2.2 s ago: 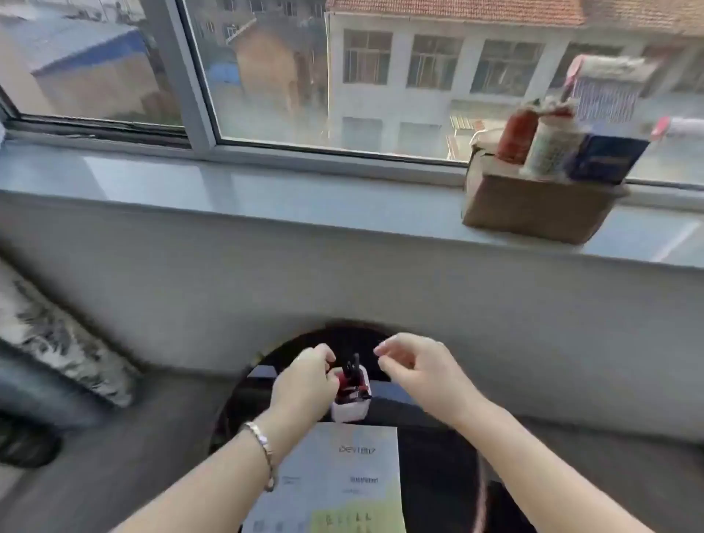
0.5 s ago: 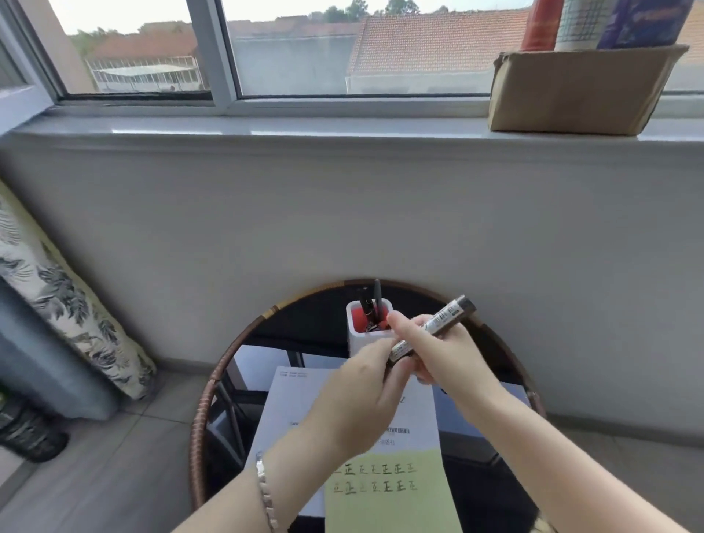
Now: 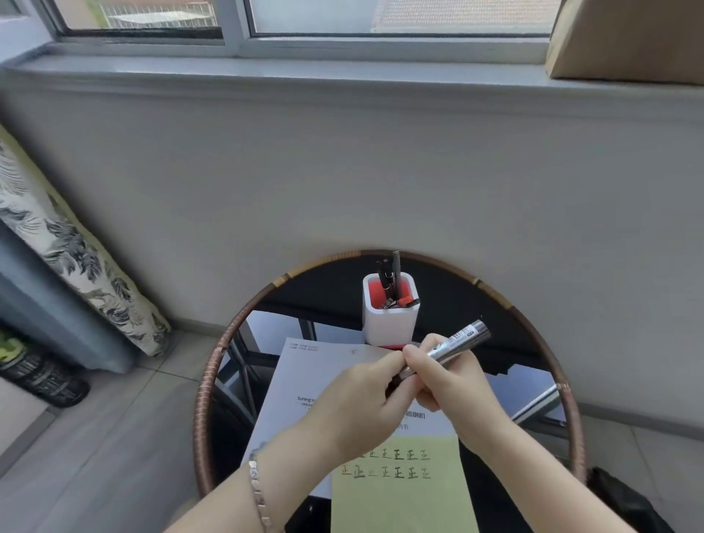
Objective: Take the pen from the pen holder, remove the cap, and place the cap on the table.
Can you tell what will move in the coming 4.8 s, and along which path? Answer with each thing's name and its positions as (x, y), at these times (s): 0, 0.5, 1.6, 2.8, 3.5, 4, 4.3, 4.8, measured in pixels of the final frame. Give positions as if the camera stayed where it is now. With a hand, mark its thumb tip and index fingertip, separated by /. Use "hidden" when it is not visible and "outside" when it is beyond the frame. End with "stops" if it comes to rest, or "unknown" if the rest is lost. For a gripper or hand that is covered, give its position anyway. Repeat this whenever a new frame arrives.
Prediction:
thick grey-black marker: (442, 352) (386, 377) hidden (299, 378) stops
wide black marker cap: (394, 384) (286, 389) hidden (285, 402) stops
slim black twin-tip marker: hidden hidden (365, 304) (386, 355) (421, 355) (336, 374) (316, 373) (316, 373)
black pen cap: hidden hidden hidden (391, 382) (325, 383) (319, 371) hidden hidden
left hand: (423, 368)/(428, 374) (295, 387)/(293, 371) (316, 348)/(320, 340) (398, 379)/(405, 403) (329, 387)/(337, 369) (329, 362)/(330, 363) (324, 362)/(327, 353) (331, 354)/(341, 342)
right hand: (399, 348)/(417, 367) (370, 367)/(376, 362) (378, 298)/(387, 283) (401, 345)/(404, 384) (424, 351)/(421, 355) (339, 373)/(346, 360) (342, 367)/(350, 360) (397, 294)/(400, 289)

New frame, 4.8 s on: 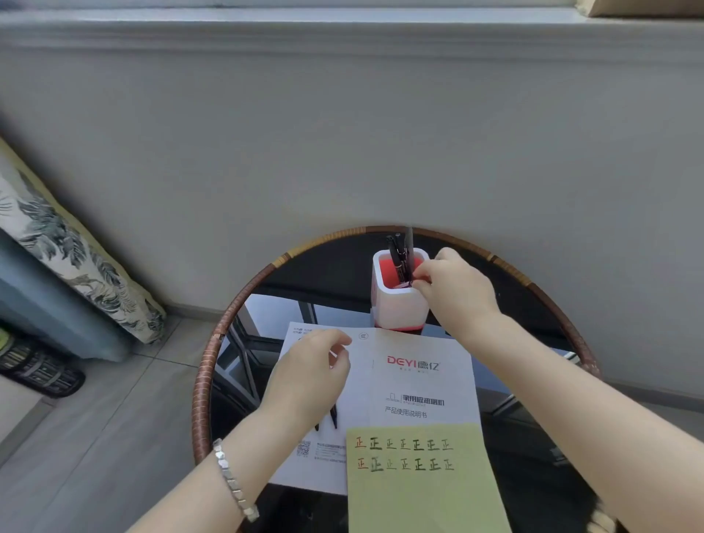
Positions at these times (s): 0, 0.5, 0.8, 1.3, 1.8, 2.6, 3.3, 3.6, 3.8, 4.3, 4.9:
red twin-tip marker: (411, 282) (419, 279) (435, 285) (456, 340) (439, 354) (366, 354) (345, 386) stops
red pen cap: hidden hidden (392, 303) (390, 354) (388, 395) (345, 365) hidden hidden hidden (337, 375) (337, 375)
slim black twin-tip marker: hidden hidden hidden (429, 281) (429, 281) (429, 281) (425, 281) (424, 274) (452, 297) (466, 339) (459, 333)
black pen cap: hidden hidden hidden hidden hidden hidden hidden hidden (401, 307) (425, 361) (379, 379)
left hand: (343, 339)/(353, 326) (360, 334)/(369, 321) (389, 320)/(380, 273) (419, 357)/(425, 371) (421, 374)/(435, 386) (345, 345)/(351, 342) (344, 347)/(349, 333) (354, 337)/(355, 313) (402, 326)/(400, 282) (432, 360)/(427, 378) (387, 370)/(392, 381)
right hand: (413, 271)/(415, 266) (426, 267)/(430, 263) (485, 256)/(475, 253) (415, 344)/(409, 358) (407, 360)/(406, 372) (352, 354)/(363, 355) (424, 272)/(434, 251) (438, 260)/(432, 262) (492, 281)/(483, 288) (429, 347)/(417, 361) (435, 337)/(418, 344)

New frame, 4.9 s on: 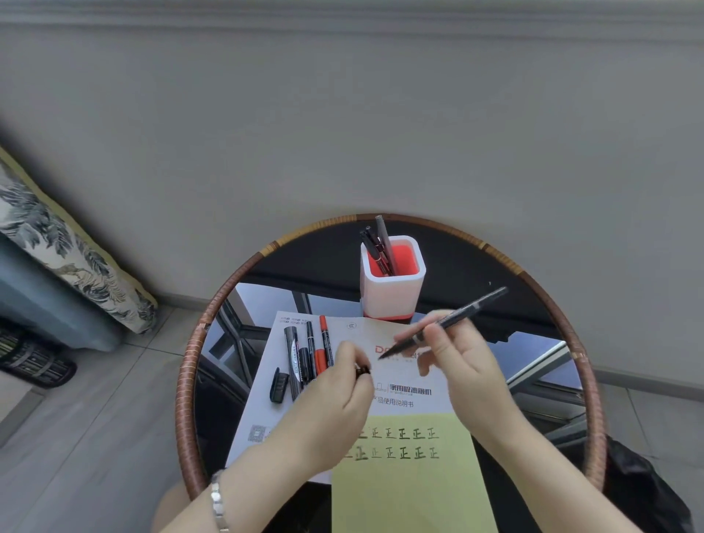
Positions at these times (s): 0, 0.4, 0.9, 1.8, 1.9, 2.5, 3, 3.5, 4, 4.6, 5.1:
slim black twin-tip marker: (442, 322) (379, 350) (357, 348) stops
black pen cap: (362, 369) (338, 344) (337, 357) stops
slim black twin-tip marker: (377, 248) (377, 248) (377, 248) (378, 244) (384, 245) (395, 350) (468, 334) (464, 353) (478, 334) (423, 348) (426, 362)
black pen cap: hidden hidden hidden hidden hidden (436, 348) (429, 357) (421, 371) (386, 368) (393, 370) (399, 371)
left hand: (371, 360)/(376, 371) (339, 324)/(341, 320) (329, 334)/(335, 330) (313, 327)/(324, 316) (325, 325)/(334, 310) (396, 349)/(397, 353) (421, 349)/(422, 329) (430, 373)/(422, 384) (396, 366)/(405, 348) (399, 341)/(407, 344) (393, 336)/(393, 334)
right hand: (420, 326)/(403, 334) (368, 341)/(379, 362) (345, 339)/(357, 334) (372, 237)/(381, 241) (383, 230)/(388, 226) (431, 330)/(428, 336) (435, 335)/(425, 345) (424, 354)/(414, 369) (458, 323)/(447, 347) (425, 354)/(431, 345) (415, 322)/(414, 327)

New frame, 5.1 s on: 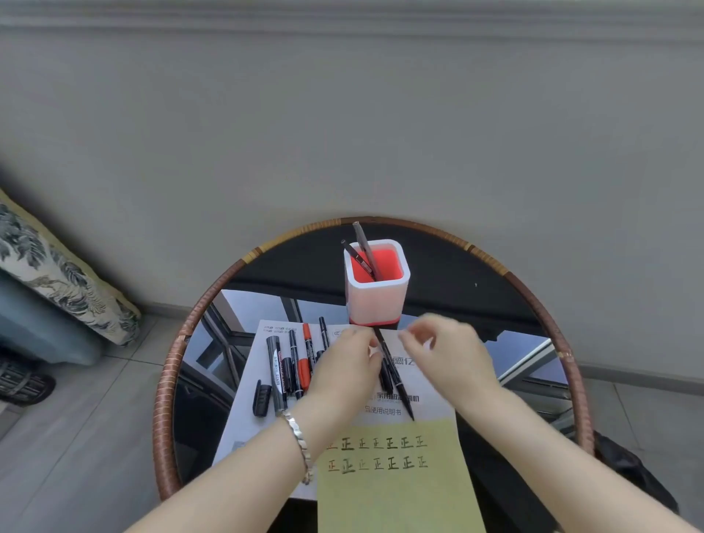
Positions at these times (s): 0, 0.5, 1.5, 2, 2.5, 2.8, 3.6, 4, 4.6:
grey pen: (364, 248) (361, 237) (465, 320) (467, 323) (447, 354) (440, 352) (417, 357) stops
slim black twin-tip marker: (357, 258) (357, 258) (357, 258) (357, 258) (357, 258) (357, 258) (359, 274) (393, 266) (483, 332)
black pen cap: hidden hidden hidden hidden hidden hidden hidden (359, 283) (431, 349)
left hand: (378, 342)/(380, 340) (323, 317)/(337, 310) (425, 346)/(414, 353) (367, 360)/(378, 359) (435, 345)/(437, 334) (428, 349)/(416, 352) (336, 335)/(347, 318) (368, 315)/(341, 261) (427, 352)/(433, 359)
right hand: (400, 328)/(400, 332) (359, 239)/(368, 246) (420, 320)/(415, 339) (443, 314)/(442, 336) (435, 350)/(445, 347) (432, 345)/(436, 338) (345, 269)/(348, 259) (438, 239)/(430, 233) (430, 318)/(437, 349)

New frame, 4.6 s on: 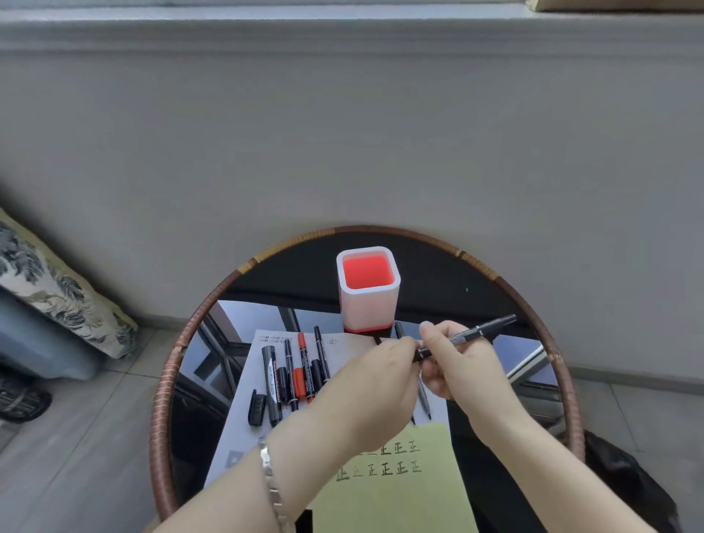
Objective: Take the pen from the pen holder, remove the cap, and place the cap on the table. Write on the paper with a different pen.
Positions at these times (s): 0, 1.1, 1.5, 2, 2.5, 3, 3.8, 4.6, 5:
slim black twin-tip marker: (466, 335) (571, 390) (557, 414) (453, 490) (391, 497) (364, 508) (363, 512) (359, 516) (350, 524)
black pen cap: (421, 354) (441, 367) (447, 370) stops
left hand: (416, 356)/(422, 364) (436, 400)/(452, 386) (385, 440)/(401, 399) outside/(345, 512) outside/(330, 516) outside/(330, 513) outside/(334, 519) stops
right hand: (418, 323)/(425, 353) (537, 362)/(523, 367) (517, 385)/(499, 383) (409, 440)/(401, 449) (360, 447)/(361, 497) (339, 464)/(348, 512) (342, 467)/(347, 513) (340, 467)/(346, 517) (336, 476)/(346, 519)

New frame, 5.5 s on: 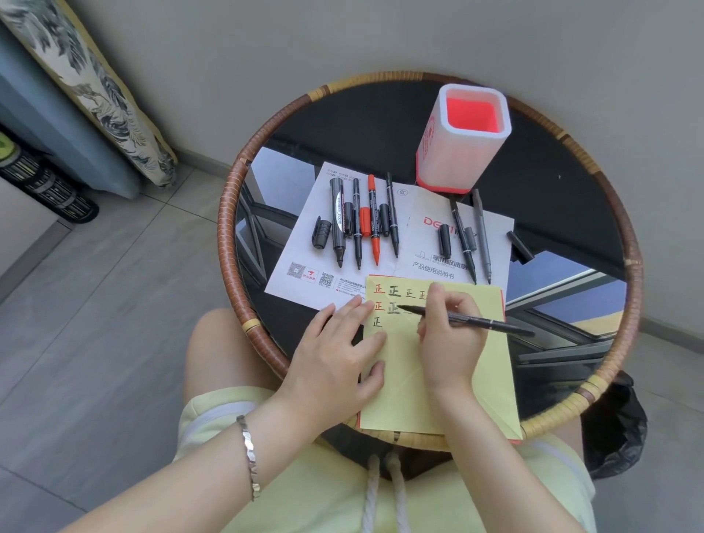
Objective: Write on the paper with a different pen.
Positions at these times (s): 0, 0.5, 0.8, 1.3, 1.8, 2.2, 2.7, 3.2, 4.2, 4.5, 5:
grey pen: (482, 235) (482, 235) (482, 235) (481, 232) (589, 243) (475, 330) (459, 335) (458, 334) (456, 332) (457, 334) (483, 333)
slim black twin-tip marker: (466, 320) (584, 218) (552, 236) (548, 236) stops
right hand: (433, 284)/(424, 312) (552, 230)/(562, 247) (538, 244)/(543, 252) (485, 239)/(501, 249) (516, 238)/(529, 252) (423, 287)/(420, 310) (416, 298)/(421, 333) (415, 298)/(420, 332) (412, 301)/(419, 335) (410, 305)/(419, 336) (435, 292)/(434, 317)

